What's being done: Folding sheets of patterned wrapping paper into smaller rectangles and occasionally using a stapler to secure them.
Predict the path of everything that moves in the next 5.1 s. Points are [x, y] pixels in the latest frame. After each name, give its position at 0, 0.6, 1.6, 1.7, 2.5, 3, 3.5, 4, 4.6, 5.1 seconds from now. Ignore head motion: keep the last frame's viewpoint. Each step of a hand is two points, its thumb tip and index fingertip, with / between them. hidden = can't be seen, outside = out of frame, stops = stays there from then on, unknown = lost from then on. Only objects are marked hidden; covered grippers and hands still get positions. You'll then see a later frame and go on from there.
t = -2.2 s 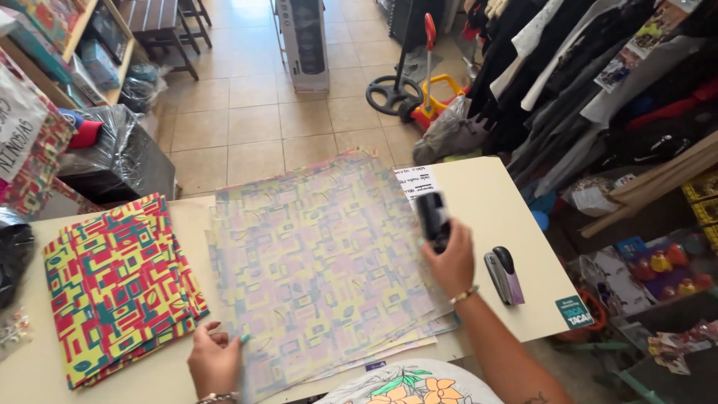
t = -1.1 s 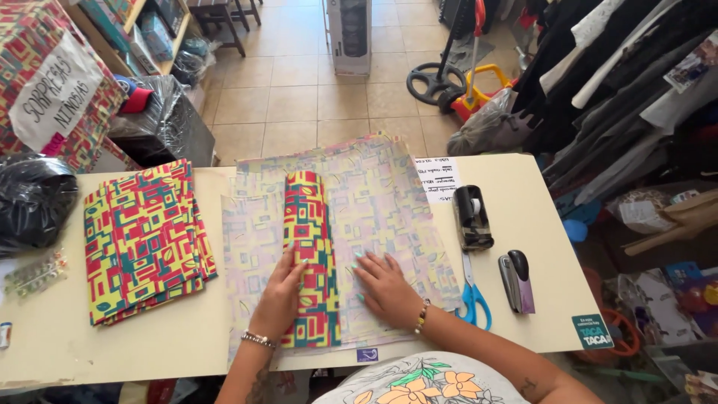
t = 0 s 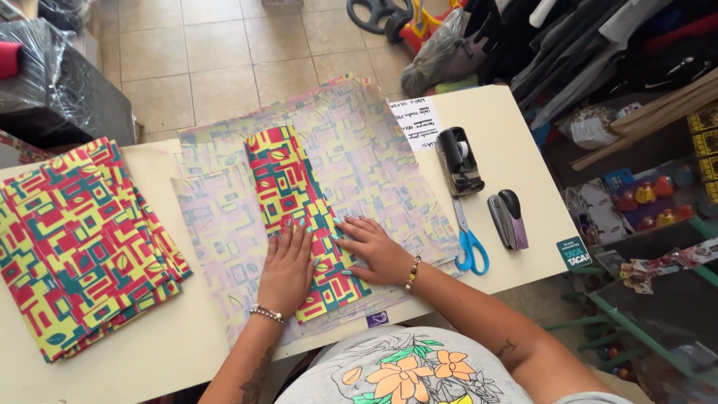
left hand: [315, 259]/[311, 233] [311, 263]/[311, 243] [315, 268]/[299, 230] [316, 267]/[300, 229] [296, 262]/[300, 237] [294, 261]/[296, 236] [283, 244]/[293, 217] [298, 250]/[298, 223] [339, 262]/[340, 228] [348, 256]/[351, 226]
right hand: [344, 271]/[334, 243] [262, 225]/[249, 205] [328, 240]/[328, 194] [329, 239]/[326, 197] [287, 257]/[272, 233] [247, 169]/[235, 154] [289, 302]/[277, 275] [358, 309]/[345, 315] [374, 276]/[373, 264] [357, 287]/[354, 267]

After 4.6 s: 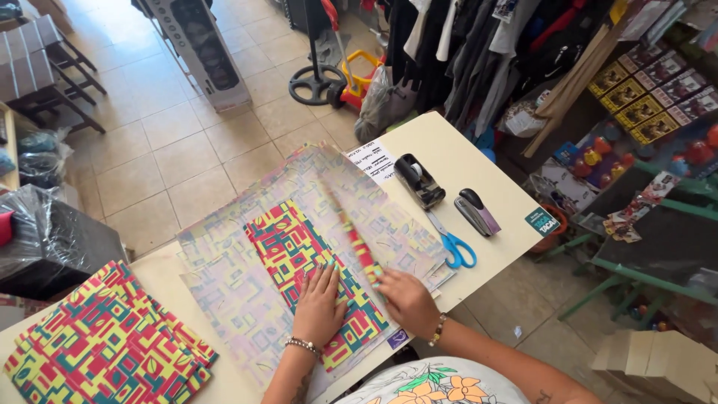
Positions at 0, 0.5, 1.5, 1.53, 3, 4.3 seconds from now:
patterned wrapping paper sheet: [325, 275] [315, 272] [318, 272] [319, 272] [315, 270] [315, 264]
left hand: [347, 298]/[338, 268] [353, 290]/[347, 264] [346, 287]/[344, 270] stops
right hand: [381, 299]/[375, 287] [368, 312]/[360, 295] [350, 285]/[337, 250] [349, 283]/[336, 249] [332, 263]/[326, 232] [394, 332]/[388, 300]

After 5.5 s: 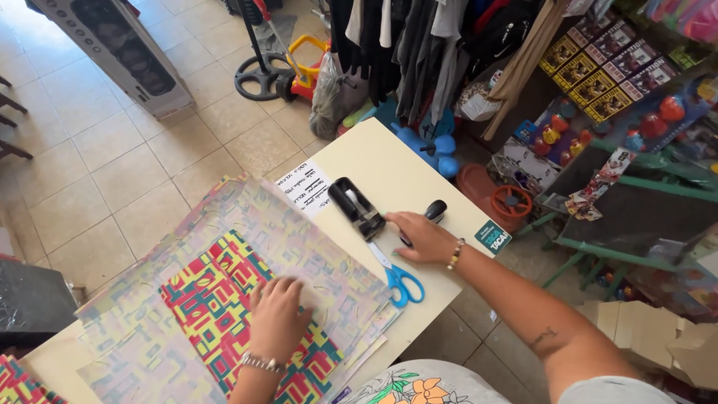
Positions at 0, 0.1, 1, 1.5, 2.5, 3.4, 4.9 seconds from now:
black tape dispenser: [356, 208] [356, 208] [352, 200] [351, 200] [339, 213] [339, 213] [345, 204]
patterned wrapping paper sheet: [247, 323] [241, 313] [241, 313] [241, 313] [230, 331] [231, 328] [239, 320]
left hand: [312, 310]/[305, 284] [340, 271]/[337, 256] [370, 226]/[375, 215] [368, 226]/[374, 217] [282, 384]/[271, 334] [282, 383]/[278, 341] [361, 241]/[358, 211]
right hand: [395, 252]/[384, 217] [410, 241]/[392, 215] [383, 227]/[384, 232] [387, 222]/[388, 229] [288, 362]/[284, 317] [294, 351]/[312, 306] [360, 209]/[364, 210]

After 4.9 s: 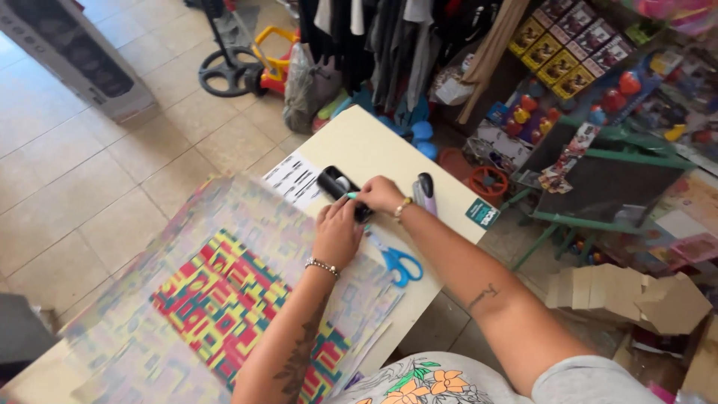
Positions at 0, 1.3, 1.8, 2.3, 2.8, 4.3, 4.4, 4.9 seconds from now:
patterned wrapping paper sheet: [245, 320] [245, 320] [246, 334] [235, 341] [242, 338] [251, 334] [251, 333] [246, 337]
left hand: [361, 228]/[356, 199] [361, 218]/[364, 199] [221, 305]/[217, 279] [242, 323]/[218, 276] [234, 328]/[212, 281] [230, 280]/[227, 273] [229, 279]/[229, 271] outside/[261, 403]
right hand: [354, 197]/[358, 198] [379, 221]/[380, 224] [298, 302]/[290, 298] [212, 280]/[206, 240] [239, 288]/[245, 249] [237, 317]/[251, 254] [253, 326]/[258, 258] [343, 337]/[325, 343]

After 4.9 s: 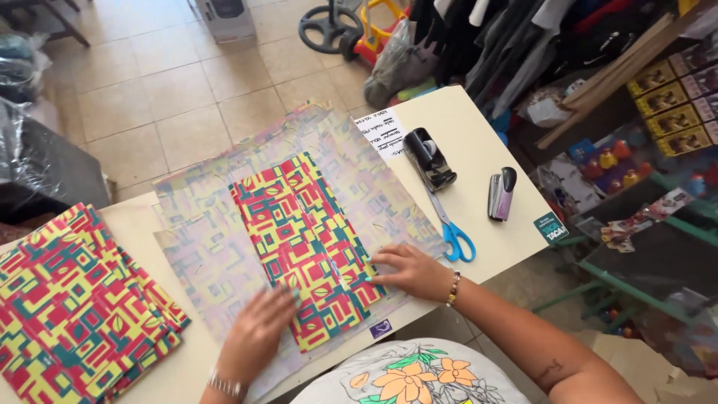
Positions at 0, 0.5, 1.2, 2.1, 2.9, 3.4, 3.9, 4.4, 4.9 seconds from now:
patterned wrapping paper sheet: [305, 247] [302, 247] [310, 244] [308, 238] [309, 237] [309, 240] [309, 237] stops
left hand: [277, 318]/[304, 304] [300, 347]/[309, 327] [320, 335]/[323, 323] [314, 319]/[308, 311] [311, 317]/[311, 312] [288, 329]/[290, 321] [326, 321]/[325, 317] [327, 307]/[322, 311] [326, 308]/[321, 310]
right hand: [387, 283]/[371, 280] [379, 294]/[365, 293] [374, 320]/[368, 305] [365, 300]/[361, 278] [369, 337]/[360, 313] [357, 322]/[351, 313] [353, 313]/[355, 307] [354, 294]/[361, 284] [361, 292]/[372, 278]

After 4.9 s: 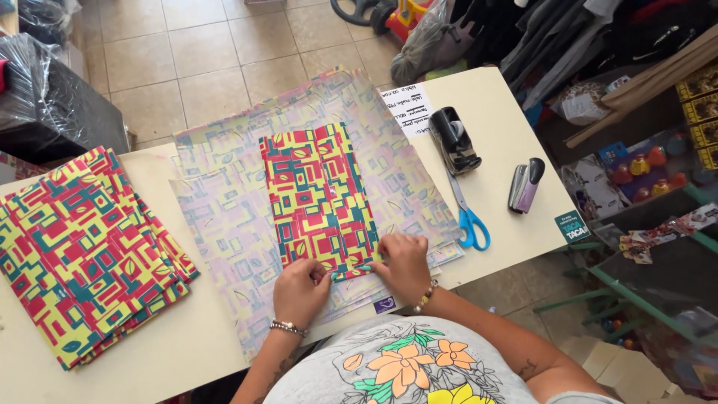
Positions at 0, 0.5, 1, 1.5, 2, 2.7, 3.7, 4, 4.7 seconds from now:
purple and black stapler: [525, 185] [525, 185] [525, 185] [525, 185] [525, 185] [524, 180] [380, 260] [377, 258] [511, 202]
patterned wrapping paper sheet: [317, 201] [320, 200] [321, 202] [320, 203] [316, 204] [312, 208] [312, 193] [314, 190] [218, 194]
left hand: [329, 278]/[324, 279] [314, 278]/[312, 268] [294, 283]/[297, 274] [303, 304]/[314, 284] [290, 300]/[302, 289] [341, 289]/[332, 286] [354, 259]/[348, 260] [350, 256]/[346, 263] [185, 254]/[179, 250]
right hand: [365, 267]/[378, 255] [348, 297]/[331, 284] [345, 298]/[328, 285] [356, 294]/[337, 281] [364, 284]/[357, 269] [492, 182]/[538, 173] [371, 229]/[369, 260] [367, 231]/[372, 265] [497, 212]/[510, 202]

